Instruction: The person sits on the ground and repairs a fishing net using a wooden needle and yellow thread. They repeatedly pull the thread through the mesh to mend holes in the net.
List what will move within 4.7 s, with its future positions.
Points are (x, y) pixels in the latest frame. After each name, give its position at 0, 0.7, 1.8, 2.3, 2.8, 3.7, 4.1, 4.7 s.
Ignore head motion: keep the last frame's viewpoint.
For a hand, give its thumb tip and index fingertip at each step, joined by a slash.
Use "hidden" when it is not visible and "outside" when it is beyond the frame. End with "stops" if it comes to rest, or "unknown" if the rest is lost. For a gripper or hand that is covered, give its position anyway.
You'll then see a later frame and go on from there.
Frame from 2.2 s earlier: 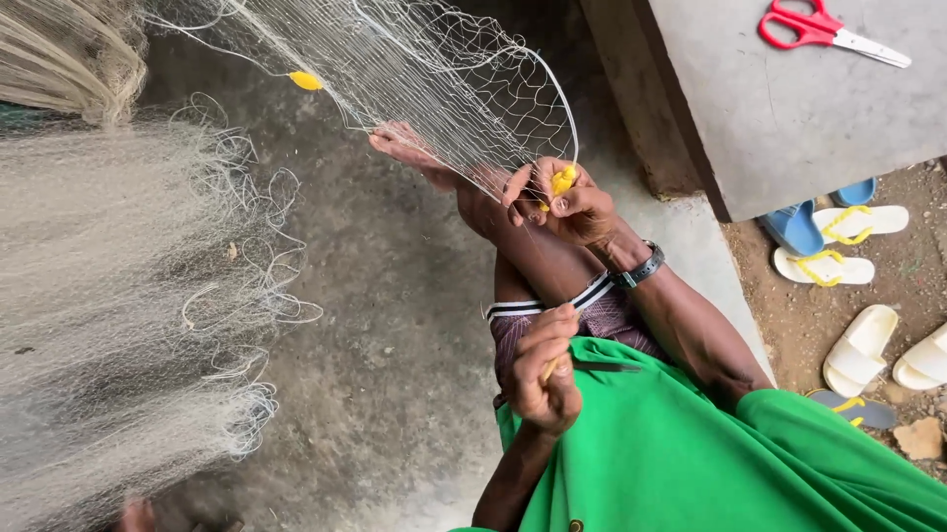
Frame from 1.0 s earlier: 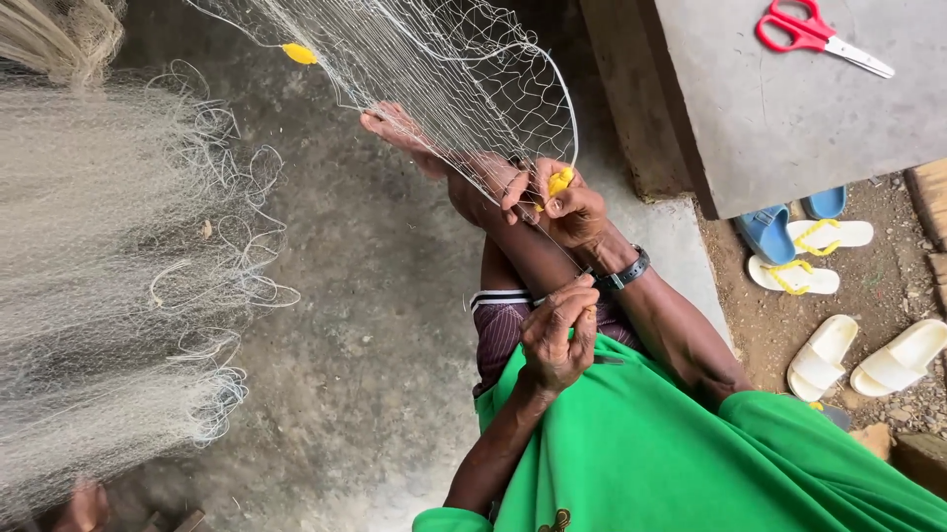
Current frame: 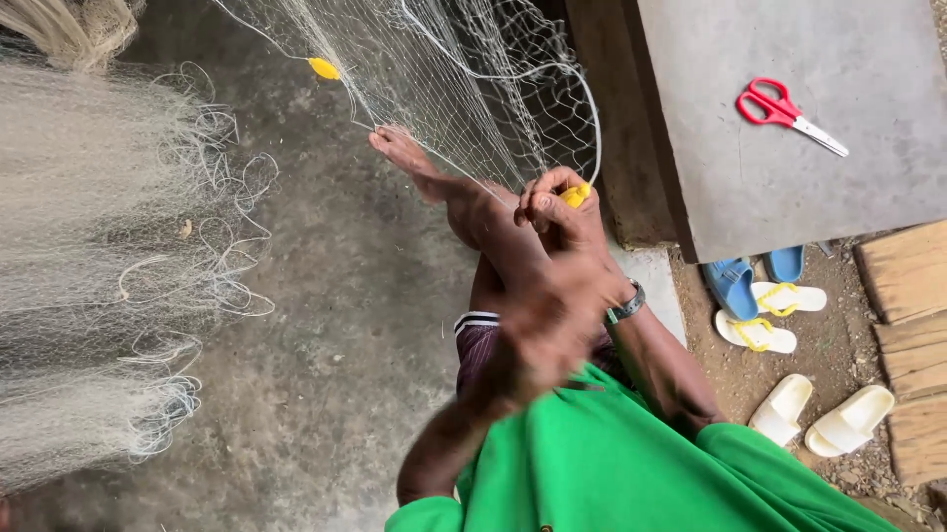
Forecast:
fishing net with yellow floats: (459, 89) (448, 103) (443, 98) (460, 114) (461, 107) (477, 87) (488, 60) (467, 79)
wooden netting needle: (552, 270) (494, 200) (509, 195) (510, 285) (436, 288) (551, 234) (568, 214) (533, 242)
left hand: (596, 297)/(604, 271) (499, 208)/(493, 196) (509, 221)/(497, 206) (493, 325)/(495, 307) (404, 349)/(411, 328) (521, 269)/(526, 264) (492, 256)/(497, 252) (519, 269)/(526, 266)
right hand: (534, 199)/(538, 193) (525, 202)/(520, 203) (507, 206)/(507, 210) (519, 224)/(516, 219) (533, 215)/(529, 214) (566, 180)/(552, 187) (597, 153)/(583, 165) (596, 150)/(583, 166)

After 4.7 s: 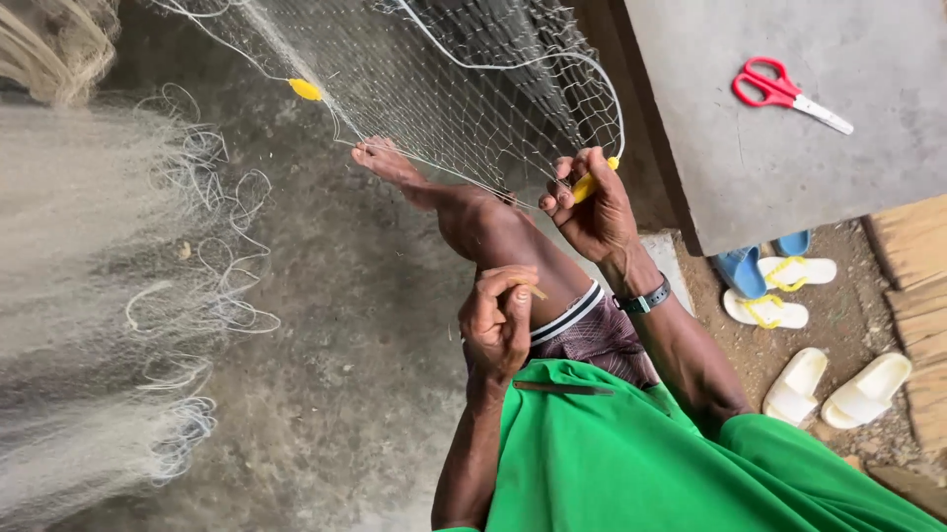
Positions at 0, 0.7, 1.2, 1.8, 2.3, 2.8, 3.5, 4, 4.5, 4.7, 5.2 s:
fishing net with yellow floats: (451, 89) (450, 82) (445, 63) outside (450, 36) (450, 70) (447, 63) (444, 76) (443, 85) stops
wooden netting needle: (531, 291) (523, 268) (530, 211) stops
small dark knife blade: (562, 389) (562, 389) (562, 389) (562, 389) (562, 389) (555, 310) (542, 162) (524, 185) (523, 189) (525, 187) hidden
left hand: (519, 286)/(527, 281) (519, 258)/(527, 250) (478, 271)/(471, 252) (603, 192)/(594, 192) (579, 253)/(560, 261) (541, 365)/(541, 358) (521, 170)/(535, 155) (512, 187)/(526, 184) (522, 184)/(529, 190) (520, 181)/(530, 193) (524, 171)/(532, 203)
right hand: (590, 152)/(578, 170) (590, 164)/(600, 160) (599, 156)/(594, 161) (585, 93)/(576, 95) outside (594, 148)/(589, 136) (561, 159)/(553, 149) (541, 179)/(542, 171) (537, 185)/(543, 178) (533, 189)/(540, 179) (527, 192)/(533, 181)

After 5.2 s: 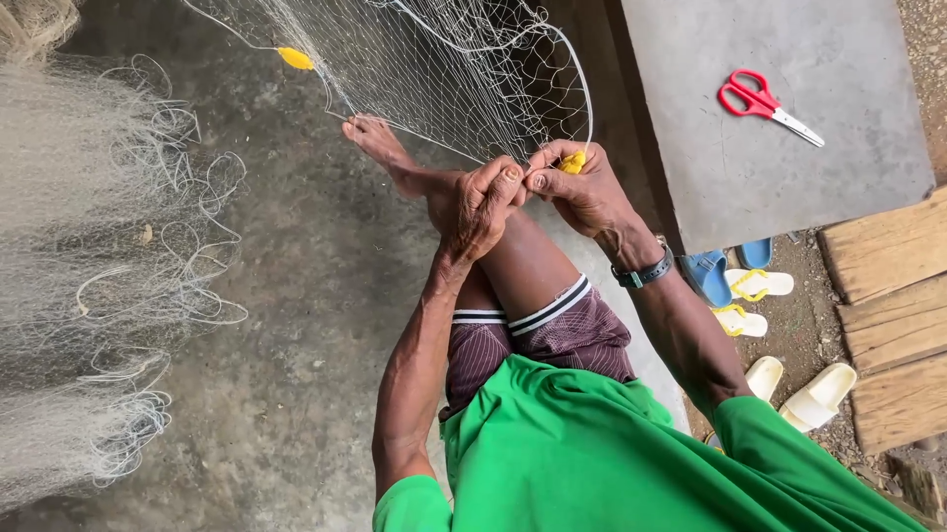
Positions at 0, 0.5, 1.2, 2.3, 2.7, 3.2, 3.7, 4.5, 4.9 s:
fishing net with yellow floats: (441, 74) (445, 67) (447, 50) (445, 49) (442, 50) (446, 53) (447, 54) (444, 53) (437, 58)
left hand: (517, 161)/(523, 193) (519, 176)/(518, 214) (482, 169)/(504, 190) (537, 139)/(510, 113) (564, 160)/(526, 128) (534, 140)/(528, 143) (525, 138)/(530, 143) (517, 126)/(532, 155) (514, 128)/(527, 157)
right hand: (519, 181)/(525, 172) (534, 162)/(536, 154) (605, 117)/(591, 132) (581, 151)/(591, 137) (577, 151)/(589, 139) (573, 162)/(585, 147) (572, 162)/(583, 148) (578, 143)/(582, 135) (572, 150)/(569, 145)

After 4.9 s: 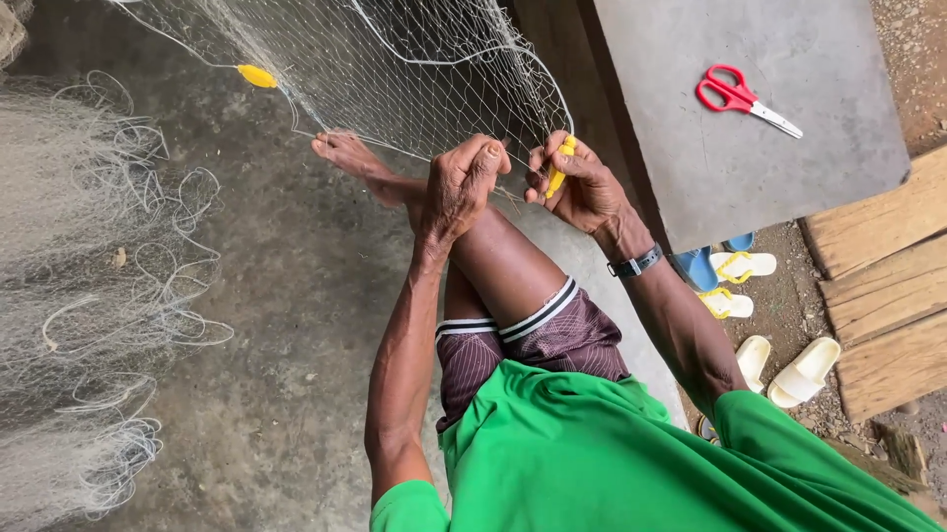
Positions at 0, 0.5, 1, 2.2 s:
wooden netting needle: (508, 204) (517, 209) (517, 209) (479, 180)
left hand: (492, 142)/(508, 169) (495, 150)/(511, 186) (502, 154)/(510, 192) (406, 240)/(430, 253)
right hand: (552, 158)/(549, 153) (527, 177)/(549, 160) (520, 166)/(545, 153) (564, 131)/(555, 124)

